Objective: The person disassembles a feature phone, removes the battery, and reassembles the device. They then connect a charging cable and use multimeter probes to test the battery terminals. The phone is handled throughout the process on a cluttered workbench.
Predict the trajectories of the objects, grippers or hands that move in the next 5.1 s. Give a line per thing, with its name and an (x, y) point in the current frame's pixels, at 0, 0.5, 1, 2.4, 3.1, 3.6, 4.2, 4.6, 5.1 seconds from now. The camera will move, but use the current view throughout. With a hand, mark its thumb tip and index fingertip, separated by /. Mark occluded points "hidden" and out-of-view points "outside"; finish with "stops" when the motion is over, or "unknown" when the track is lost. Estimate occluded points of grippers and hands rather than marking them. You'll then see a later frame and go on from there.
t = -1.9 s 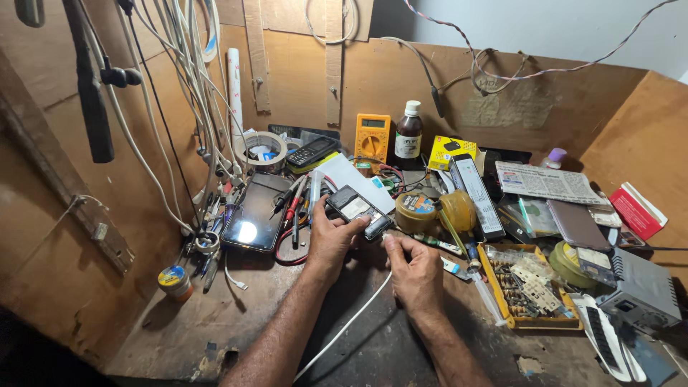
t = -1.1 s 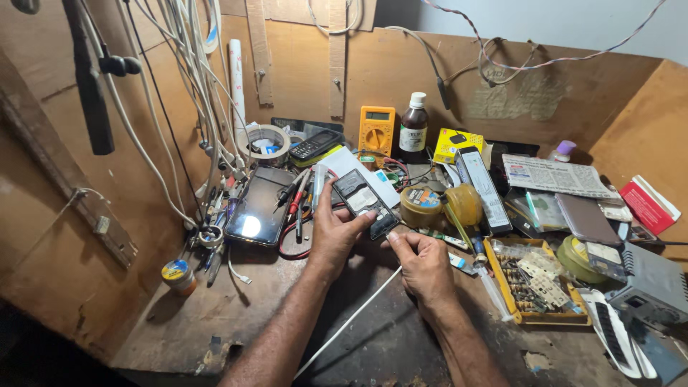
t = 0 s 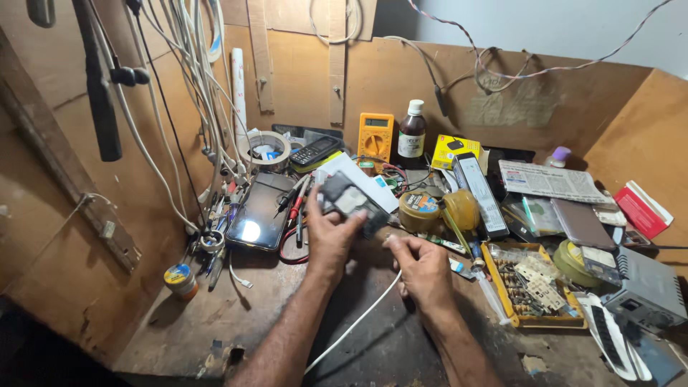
black feature phone with open back: (354, 203) (362, 201) (364, 204) (362, 205) (361, 207) (361, 205) (364, 210) (371, 209) (372, 208)
white charging cable: (356, 322) (354, 318) (348, 332) (350, 331) (350, 335) (347, 337) (363, 327) stops
left hand: (364, 212)/(321, 179) (368, 212)/(357, 195) (368, 216)/(363, 206) (372, 210)/(352, 189) (369, 214)/(340, 191) (371, 219)/(329, 190) (366, 225)/(333, 179) (366, 217)/(368, 206) (363, 218)/(363, 210)
right hand: (392, 238)/(385, 248) (416, 222)/(406, 238) (376, 221)/(384, 222) (390, 227)/(395, 219) (383, 232)/(385, 227) (383, 234)/(386, 229) (392, 226)/(385, 231) (397, 226)/(390, 231) (399, 226)/(390, 228)

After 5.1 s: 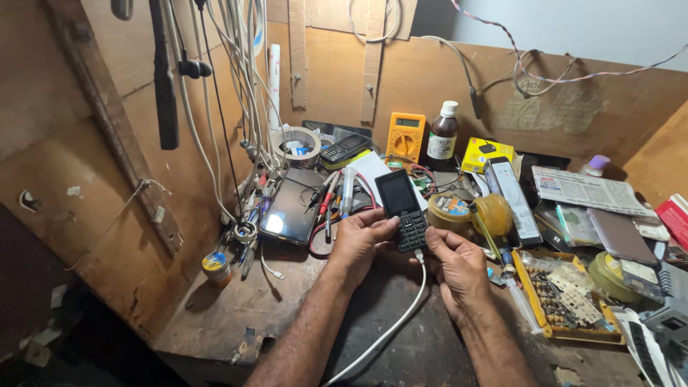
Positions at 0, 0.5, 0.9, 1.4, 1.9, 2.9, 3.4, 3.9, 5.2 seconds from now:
black feature phone with open back: (403, 211) (406, 213) (408, 218) (408, 220) (406, 220) (402, 222) (406, 231) (408, 230) (402, 225)
left hand: (394, 220)/(393, 212) (396, 220)/(398, 216) (395, 221)/(400, 221) (397, 222)/(397, 223) (387, 207)/(393, 207) (384, 212)/(385, 206) (392, 219)/(394, 213) (392, 218)/(396, 214) (386, 215)/(388, 209)

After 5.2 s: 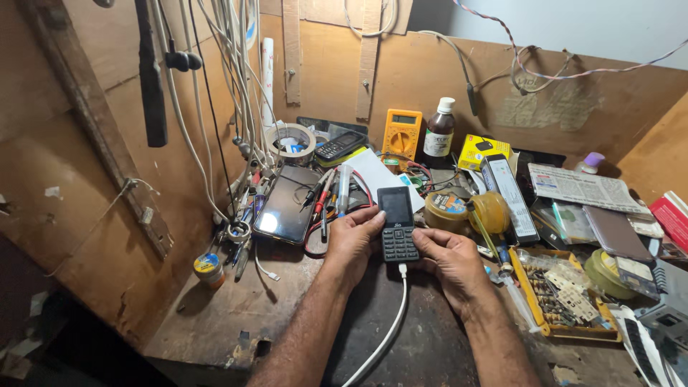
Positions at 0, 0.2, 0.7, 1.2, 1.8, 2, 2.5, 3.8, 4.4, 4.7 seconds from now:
black feature phone with open back: (398, 224) (400, 222) (400, 224) (395, 219) (407, 214) (405, 216) (396, 225) (383, 240) stops
white charging cable: (392, 328) (391, 325) (391, 328) (383, 320) (380, 318) (379, 317) (362, 324) (352, 321) stops
red multimeter probe: (325, 195) (325, 195) (325, 195) (325, 195) (325, 195) (325, 195) (325, 195) hidden (366, 197) (399, 203)
black multimeter probe: (314, 191) (314, 191) (314, 191) (314, 191) (314, 191) (314, 191) (314, 191) hidden (351, 184) (385, 201)
left hand: (381, 214)/(383, 208) (384, 213)/(386, 206) (386, 215)/(387, 208) (379, 209)/(384, 208) (378, 211)/(382, 207) (385, 217)/(385, 212) (384, 217)/(374, 218) (333, 173)/(325, 164) (369, 191)/(384, 198) (401, 219)/(400, 214)
right hand: (417, 234)/(407, 234) (420, 233)/(411, 233) (421, 234)/(414, 234) (416, 230)/(399, 237) (419, 234)/(410, 232) (416, 233)/(409, 231) (404, 233)/(396, 225) (397, 239)/(397, 231) (410, 227)/(404, 224) (401, 234)/(397, 229)

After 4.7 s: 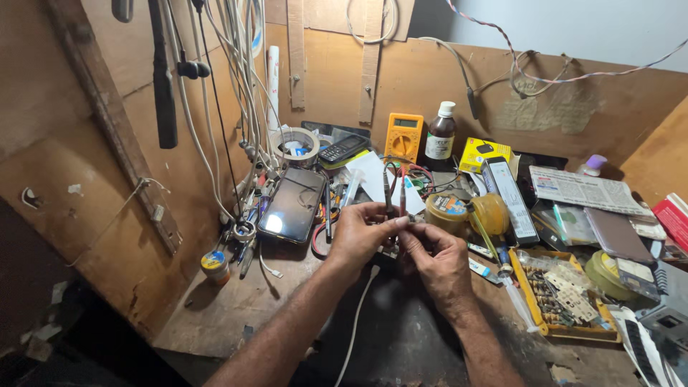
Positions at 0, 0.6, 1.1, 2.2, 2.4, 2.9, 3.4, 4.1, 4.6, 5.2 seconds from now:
red multimeter probe: (402, 204) (424, 219) (420, 226) (413, 232) (412, 232) (412, 231) (415, 228) (419, 230) (422, 230) (424, 234)
black multimeter probe: (388, 202) (348, 205) (341, 206) (342, 208) (343, 208) (348, 209) (341, 203) (343, 205) (367, 210) (363, 213)
left hand: (403, 220)/(403, 215) (364, 219)/(363, 215) (357, 219)/(357, 216) (360, 219)/(358, 217) (362, 219)/(359, 218) (362, 223)/(359, 219) (361, 216)/(359, 213) (362, 216)/(360, 216) (384, 226)/(379, 221) (380, 223)/(375, 223)
right hand: (403, 235)/(399, 230) (410, 236)/(414, 231) (403, 236)/(404, 227) (395, 246)/(397, 238) (395, 244)/(397, 237) (395, 243)/(397, 237) (398, 238)/(401, 232) (403, 240)/(403, 235) (409, 240)/(410, 239) (407, 242)/(411, 240)

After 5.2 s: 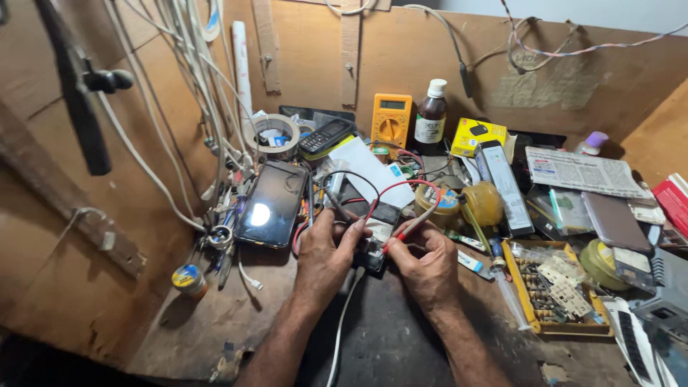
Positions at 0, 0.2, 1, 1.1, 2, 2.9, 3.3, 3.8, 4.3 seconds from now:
black feature phone with open back: (377, 236) (377, 236) (373, 234) (372, 234) (373, 236) (374, 239) (377, 248) (382, 266) (378, 216)
white charging cable: (340, 327) (340, 327) (340, 327) (340, 327) (340, 327) (340, 327) (340, 327) (340, 327) (306, 306)
red multimeter probe: (407, 230) (402, 227) (325, 217) (324, 218) (328, 219) (322, 220) (308, 214) (300, 217) (274, 206)
black multimeter probe: (341, 212) (331, 200) (297, 209) (296, 209) (300, 209) (287, 210) (274, 206) (256, 206) (214, 201)
left hand: (359, 222)/(354, 222) (356, 221)/(355, 216) (315, 200)/(323, 225) (315, 200)/(323, 222) (320, 203)/(324, 223) (306, 200)/(317, 220) (293, 196)/(308, 216) (280, 194)/(299, 218) (237, 185)/(269, 200)
right hand: (390, 240)/(394, 238) (395, 235)/(392, 228) (362, 274)/(367, 248) (361, 274)/(364, 251) (363, 271)/(363, 245) (394, 268)/(348, 225) (389, 273)/(361, 233) (388, 285)/(382, 248) (385, 217)/(383, 214)

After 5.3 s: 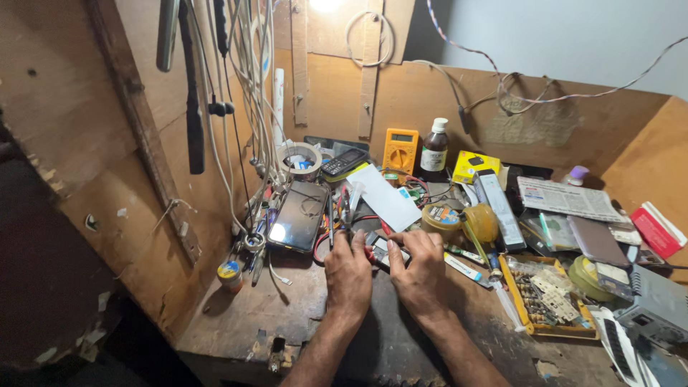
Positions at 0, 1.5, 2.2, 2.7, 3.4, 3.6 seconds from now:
red multimeter probe: (363, 246) (404, 225) stops
left hand: (360, 234)/(360, 246) (365, 225)/(362, 223) (358, 230)/(352, 222) stops

